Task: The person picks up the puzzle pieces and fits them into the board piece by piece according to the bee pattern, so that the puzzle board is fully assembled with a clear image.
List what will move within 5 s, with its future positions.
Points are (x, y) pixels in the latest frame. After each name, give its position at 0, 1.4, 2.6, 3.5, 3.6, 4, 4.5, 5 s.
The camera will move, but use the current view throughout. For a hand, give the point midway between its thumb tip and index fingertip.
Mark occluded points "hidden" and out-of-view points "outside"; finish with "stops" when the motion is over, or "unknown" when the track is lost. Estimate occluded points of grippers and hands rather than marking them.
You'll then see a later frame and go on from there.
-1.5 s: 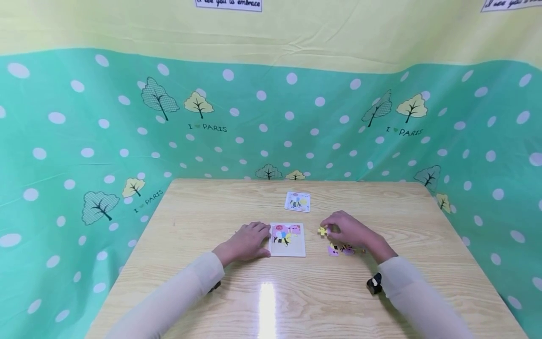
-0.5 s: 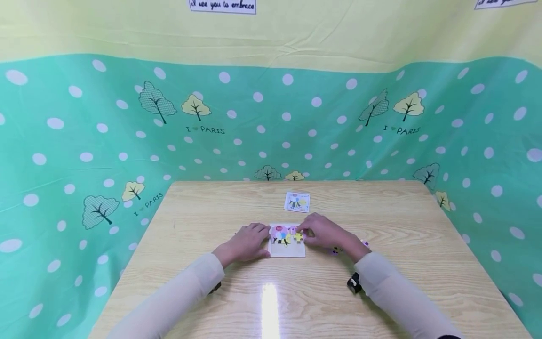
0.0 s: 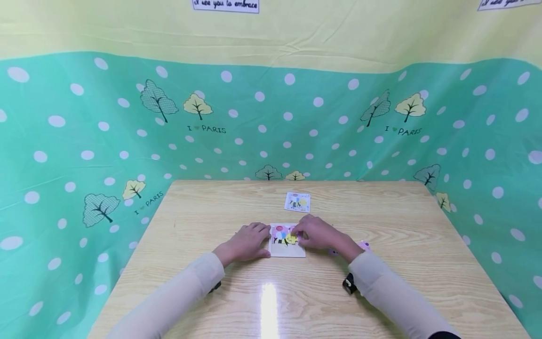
pink puzzle piece with black and yellow bee tail: (333, 252) hidden hidden (334, 250) (334, 250) (334, 250) (327, 249) (312, 246)
right hand: (293, 240) (293, 240) (318, 241) (329, 252) (329, 252) (329, 252) (323, 251) (308, 248)

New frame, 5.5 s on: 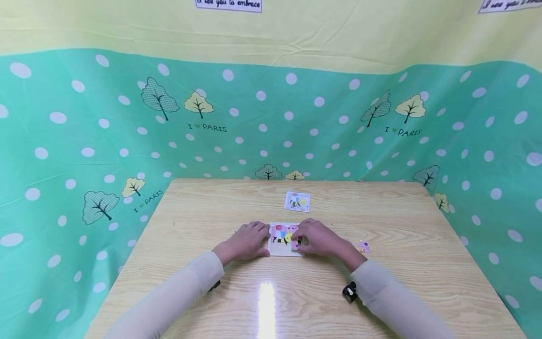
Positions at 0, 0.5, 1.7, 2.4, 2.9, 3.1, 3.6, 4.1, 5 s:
pink puzzle piece with black and yellow bee tail: (296, 245) (282, 247) stops
right hand: (291, 247) (277, 248) (274, 253) (286, 245) (299, 244) (304, 244) (323, 244) (336, 245) (345, 250)

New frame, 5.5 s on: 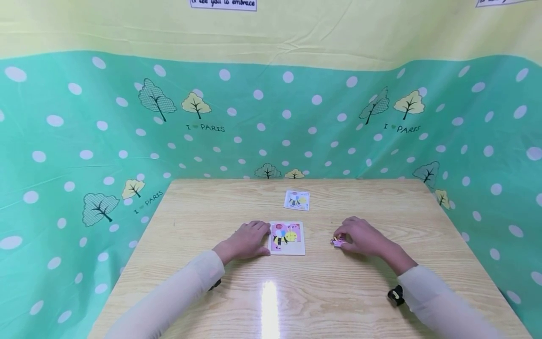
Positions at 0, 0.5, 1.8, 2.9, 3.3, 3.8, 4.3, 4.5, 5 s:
pink puzzle piece with bee belly and legs: (338, 242) (319, 241) (287, 244) stops
right hand: (335, 244) (316, 243) (283, 248) (282, 247) (280, 248) (283, 243) (301, 236) (308, 237) (328, 239)

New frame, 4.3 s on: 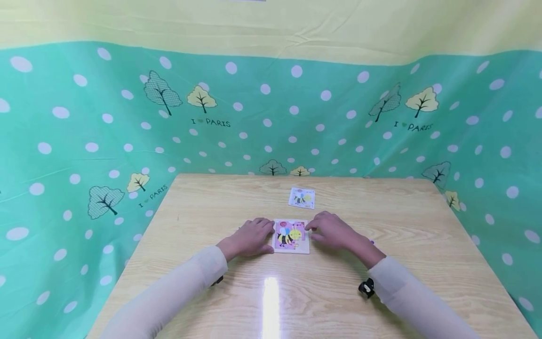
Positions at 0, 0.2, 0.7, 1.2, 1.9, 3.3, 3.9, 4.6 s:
pink corner puzzle piece with orange mark: hidden hidden hidden hidden (370, 247) (363, 246) (342, 244) (317, 241)
right hand: (306, 235) (313, 237) (334, 238) (351, 240) (367, 250) (361, 248) (339, 245) (315, 243)

